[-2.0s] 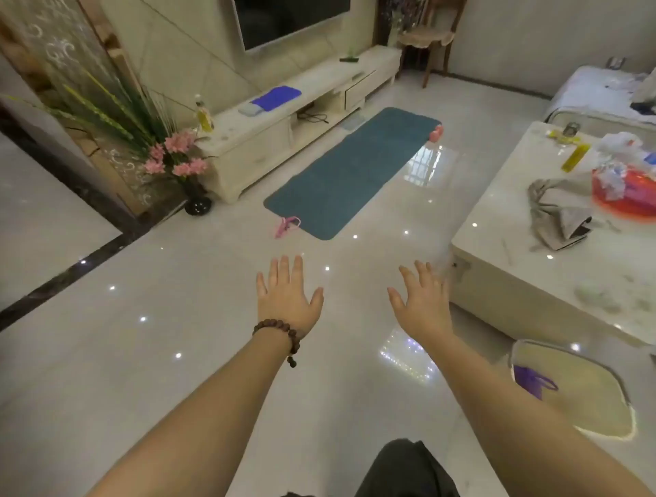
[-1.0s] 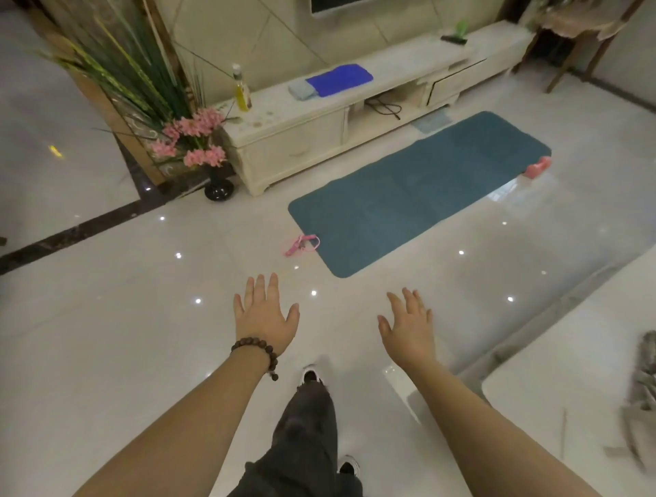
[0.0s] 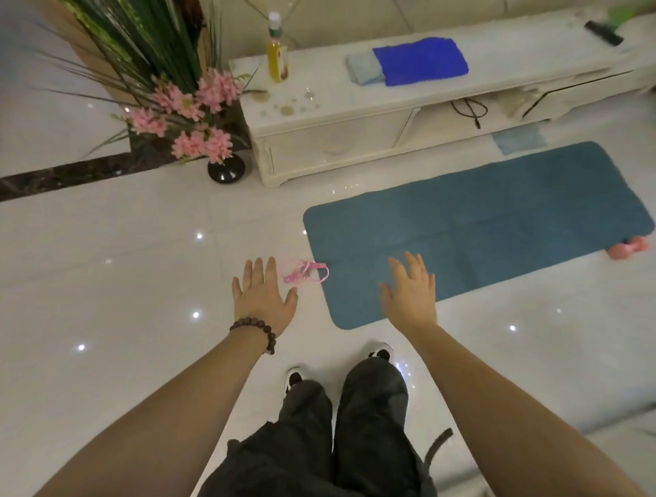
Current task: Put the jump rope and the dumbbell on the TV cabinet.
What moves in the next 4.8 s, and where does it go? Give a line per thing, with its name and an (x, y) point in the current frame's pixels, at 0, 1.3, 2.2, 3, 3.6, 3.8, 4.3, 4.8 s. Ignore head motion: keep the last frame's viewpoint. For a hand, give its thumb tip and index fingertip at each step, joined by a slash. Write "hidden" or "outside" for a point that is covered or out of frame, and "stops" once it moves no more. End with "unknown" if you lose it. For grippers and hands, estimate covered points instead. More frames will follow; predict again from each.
pink jump rope: (305, 273) (307, 268) (317, 264) (396, 190) (653, 242) outside outside outside
left hand: (290, 284)/(268, 254) (299, 274)/(296, 270) (314, 267)/(311, 262) (391, 203)/(385, 190) (643, 249)/(637, 233) outside outside outside
right hand: (385, 280)/(394, 258) (340, 268)/(340, 258) (344, 268)/(344, 258) (436, 212)/(444, 197) outside outside outside outside

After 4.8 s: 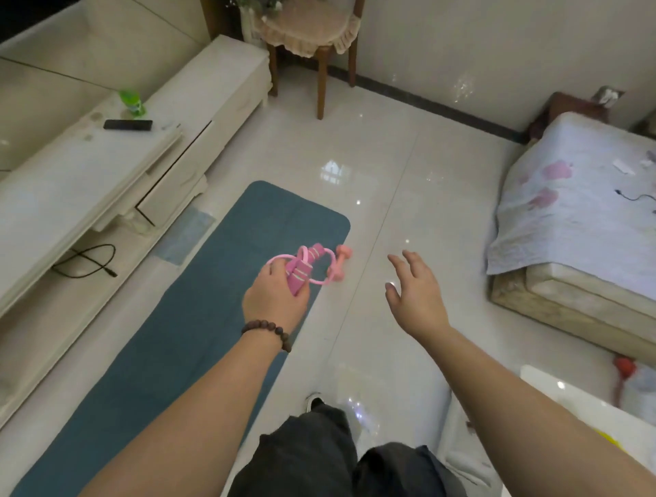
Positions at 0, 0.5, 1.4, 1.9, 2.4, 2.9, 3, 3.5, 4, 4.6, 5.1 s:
pink jump rope: (301, 267) (292, 210) (325, 247) (333, 282) (321, 253) (330, 154) (336, 138) (339, 67) (325, 3) (238, 8) (179, 8)
pink dumbbell: (339, 262) (339, 262) (339, 262) (338, 264) (335, 232) (358, 128) (368, 114) (385, 53) (360, 5) (271, 2) outside
left hand: (307, 278)/(291, 268) (298, 216)/(284, 216) (331, 252)/(324, 258) (339, 287)/(332, 292) (327, 259)/(320, 263) (334, 156)/(324, 164) (341, 141)/(329, 148) (343, 69)/(333, 76) (329, 7)/(325, 15) (244, 14)/(242, 22) (184, 13)/(183, 23)
right hand: (392, 285)/(394, 257) (354, 185)/(346, 168) (343, 226)/(332, 222) (345, 263)/(334, 264) (338, 233)/(336, 231) (363, 130)/(365, 129) (373, 118)/(374, 116) (389, 55)/(390, 55) (363, 7)/(362, 7) (275, 3)/(272, 5) outside

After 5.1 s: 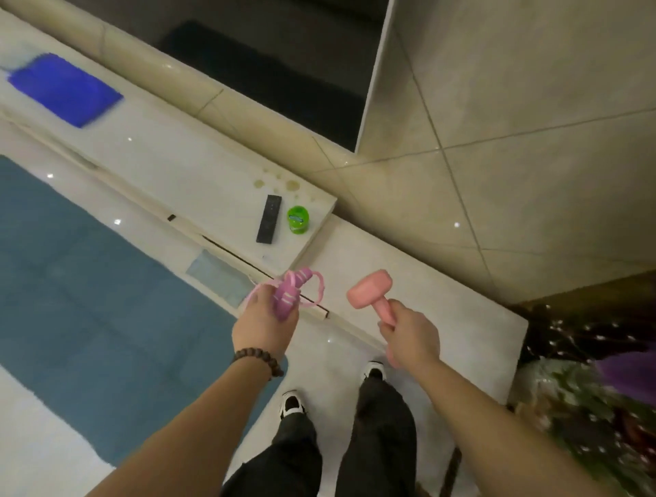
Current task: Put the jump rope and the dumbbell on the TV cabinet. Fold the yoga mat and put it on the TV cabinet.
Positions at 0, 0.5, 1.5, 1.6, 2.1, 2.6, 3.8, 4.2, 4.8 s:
pink jump rope: (290, 290) (317, 282) (322, 264) stops
pink dumbbell: (383, 309) (368, 257) (351, 234) (350, 233) (347, 232) (345, 232) (345, 238) stops
left hand: (296, 297)/(283, 294) (320, 286)/(311, 285) (333, 287)/(313, 263) (332, 291)/(313, 266) (333, 277)/(318, 258) (332, 273)/(318, 255) (279, 304)/(249, 274) (242, 346)/(201, 319) outside
right hand: (382, 318)/(388, 318) (369, 261)/(372, 262) (353, 249)/(355, 229) (357, 254)/(357, 230) (355, 252)/(353, 231) (350, 253)/(351, 225) (351, 277)/(360, 246) (333, 314)/(334, 277) outside/(205, 454)

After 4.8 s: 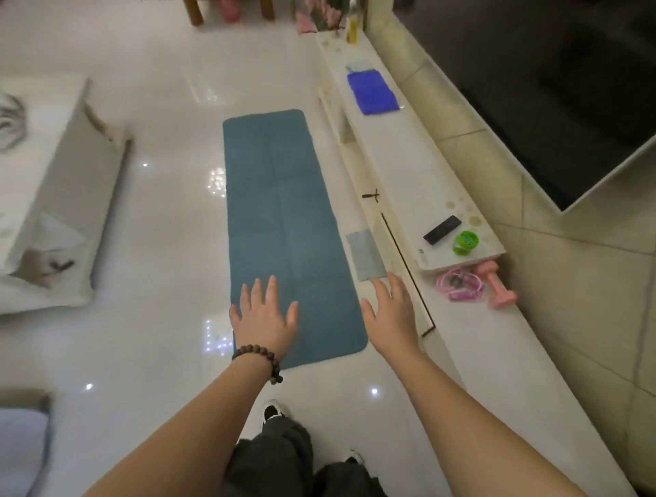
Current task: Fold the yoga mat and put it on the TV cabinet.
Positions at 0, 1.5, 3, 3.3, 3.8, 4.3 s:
left hand: (292, 299)/(269, 274) (9, 180)/(2, 164) (170, 83)/(185, 78) (190, 104)/(203, 98) (227, 175)/(238, 171) (225, 215)/(247, 207)
right hand: (364, 296)/(374, 278) (79, 187)/(95, 175) (163, 121)/(174, 129) (187, 142)/(198, 150) (226, 197)/(236, 201) (241, 223)/(254, 224)

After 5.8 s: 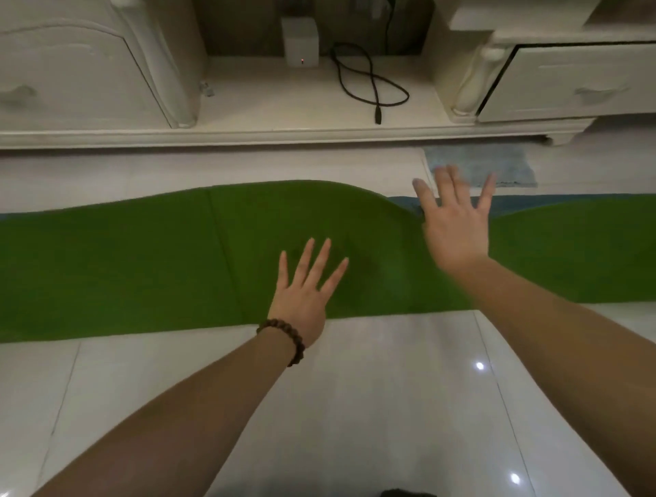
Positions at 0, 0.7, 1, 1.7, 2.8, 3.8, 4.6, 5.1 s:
blue and green yoga mat: (328, 256) (334, 259) (328, 259) (336, 326) (343, 323) (341, 332) (369, 325) (354, 325)
left hand: (315, 300)/(343, 255) (295, 311)/(322, 280) (284, 316)/(325, 286) (325, 413)/(328, 363) (398, 418)/(383, 354) (411, 412)/(396, 344) (439, 407)/(432, 340) (432, 391)/(426, 338)
right hand: (439, 216)/(423, 177) (390, 309)/(393, 274) (425, 309)/(395, 284) (439, 394)/(410, 360) (538, 410)/(518, 380) (543, 360)/(593, 354) (602, 404)/(614, 398) (419, 406)/(423, 355)

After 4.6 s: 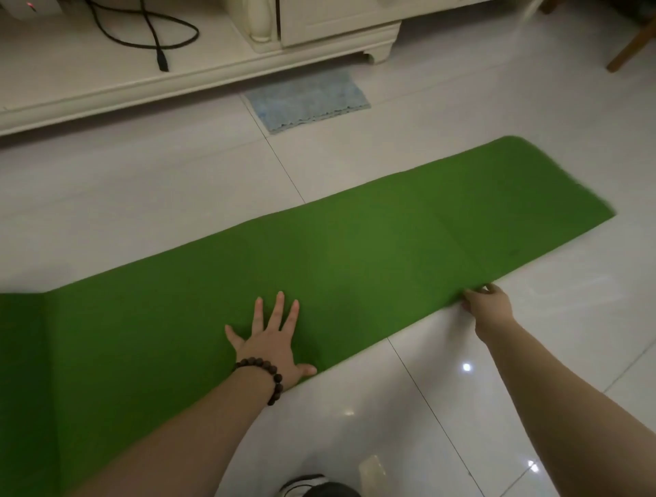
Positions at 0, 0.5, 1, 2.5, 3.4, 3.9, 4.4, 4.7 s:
blue and green yoga mat: (246, 307) (215, 321) (170, 347) (45, 427) outside outside outside outside
left hand: (319, 365)/(296, 298) (302, 354)/(287, 299) (132, 458)/(122, 402) outside outside outside outside outside
right hand: (463, 293)/(472, 282) (293, 375)/(286, 319) (270, 388)/(233, 365) outside outside outside outside outside

